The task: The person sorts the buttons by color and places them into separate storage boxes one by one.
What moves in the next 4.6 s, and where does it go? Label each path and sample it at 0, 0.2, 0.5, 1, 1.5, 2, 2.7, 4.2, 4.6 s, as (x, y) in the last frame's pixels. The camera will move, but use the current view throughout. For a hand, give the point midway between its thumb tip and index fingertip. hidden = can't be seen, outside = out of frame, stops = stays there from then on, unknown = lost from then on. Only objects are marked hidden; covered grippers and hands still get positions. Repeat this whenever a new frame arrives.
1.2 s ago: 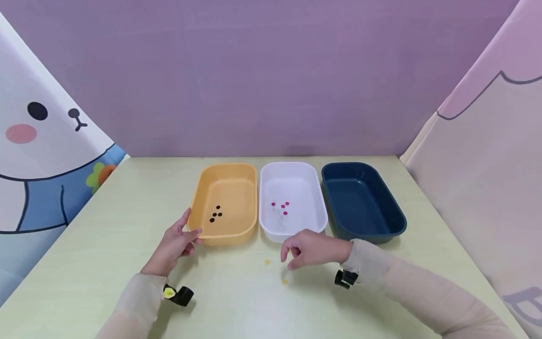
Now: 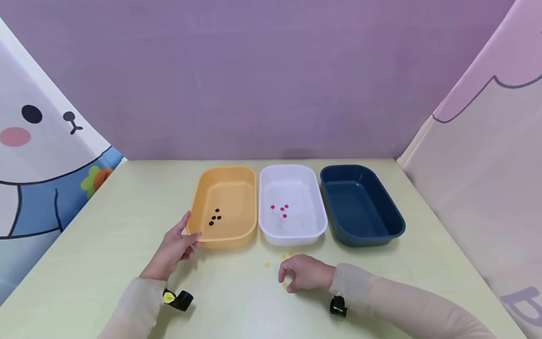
yellow button: (285, 285) (285, 285) (286, 285) (303, 283) (331, 273) (362, 260) (368, 243) (348, 190) (343, 185)
right hand: (285, 289) (285, 289) (287, 289) (305, 285) (331, 273) (361, 261) (368, 246) (347, 191) (341, 187)

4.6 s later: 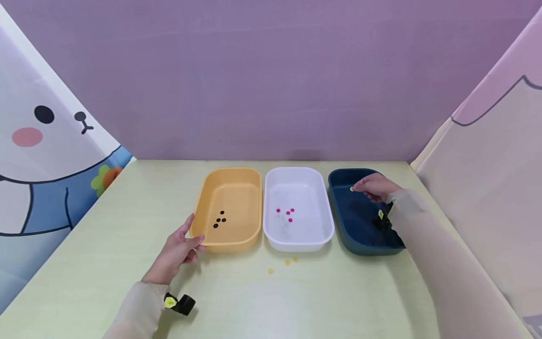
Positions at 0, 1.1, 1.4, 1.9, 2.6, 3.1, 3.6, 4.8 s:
yellow button: (351, 189) (349, 200) stops
yellow button: (296, 259) (296, 259) (296, 259) (296, 259) (296, 259) (296, 259) (296, 259) (298, 277)
right hand: (351, 191) (349, 202) (349, 204) (347, 198) (315, 224) (295, 268) (301, 273) (300, 281)

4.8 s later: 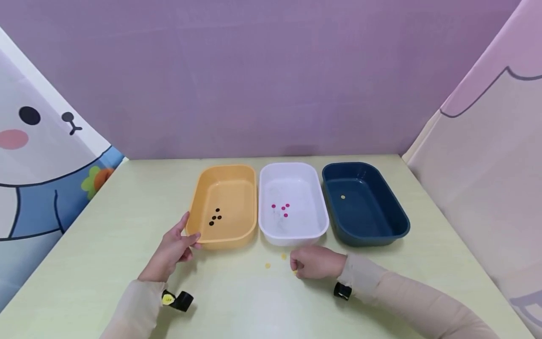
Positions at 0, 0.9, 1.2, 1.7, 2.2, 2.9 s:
yellow button: (296, 271) (298, 277) (315, 267) (348, 212) (358, 188) (359, 176)
right hand: (297, 275) (299, 278) (315, 269) (347, 216) (356, 190) (357, 180)

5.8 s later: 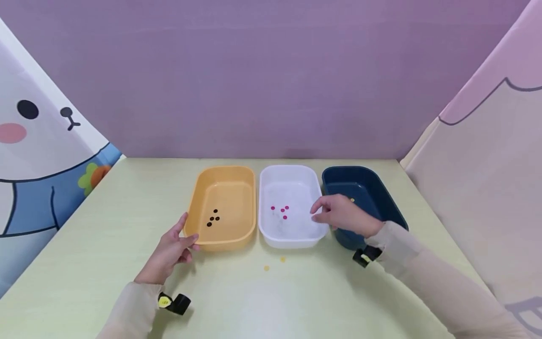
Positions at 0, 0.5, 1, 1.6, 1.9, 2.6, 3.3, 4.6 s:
yellow button: (283, 259) (283, 259) (283, 259) (285, 260) (288, 269) (296, 278) (329, 274) (363, 208)
right hand: (310, 218) (286, 262) (286, 267) (287, 267) (290, 271) (295, 276) (329, 276) (363, 211)

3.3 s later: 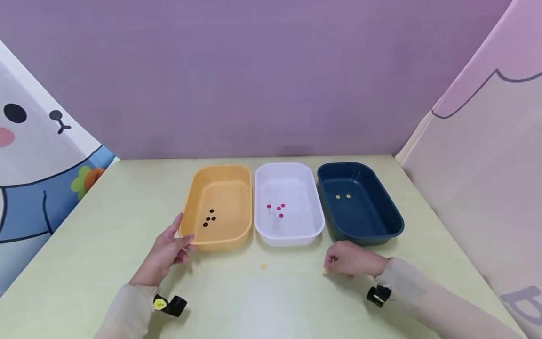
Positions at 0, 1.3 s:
yellow button: (326, 271) (358, 204)
right hand: (326, 273) (359, 207)

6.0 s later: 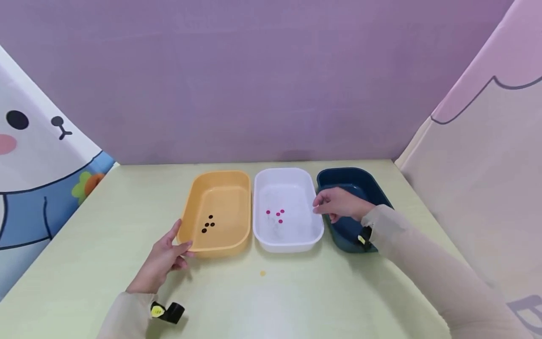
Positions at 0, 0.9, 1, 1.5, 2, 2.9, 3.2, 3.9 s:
yellow button: (263, 273) (263, 273) (263, 273) (263, 273) (262, 271) (283, 284) (310, 281) (349, 213)
right hand: (313, 211) (283, 260) (279, 266) (263, 274) (261, 276) (282, 285) (310, 283) (348, 216)

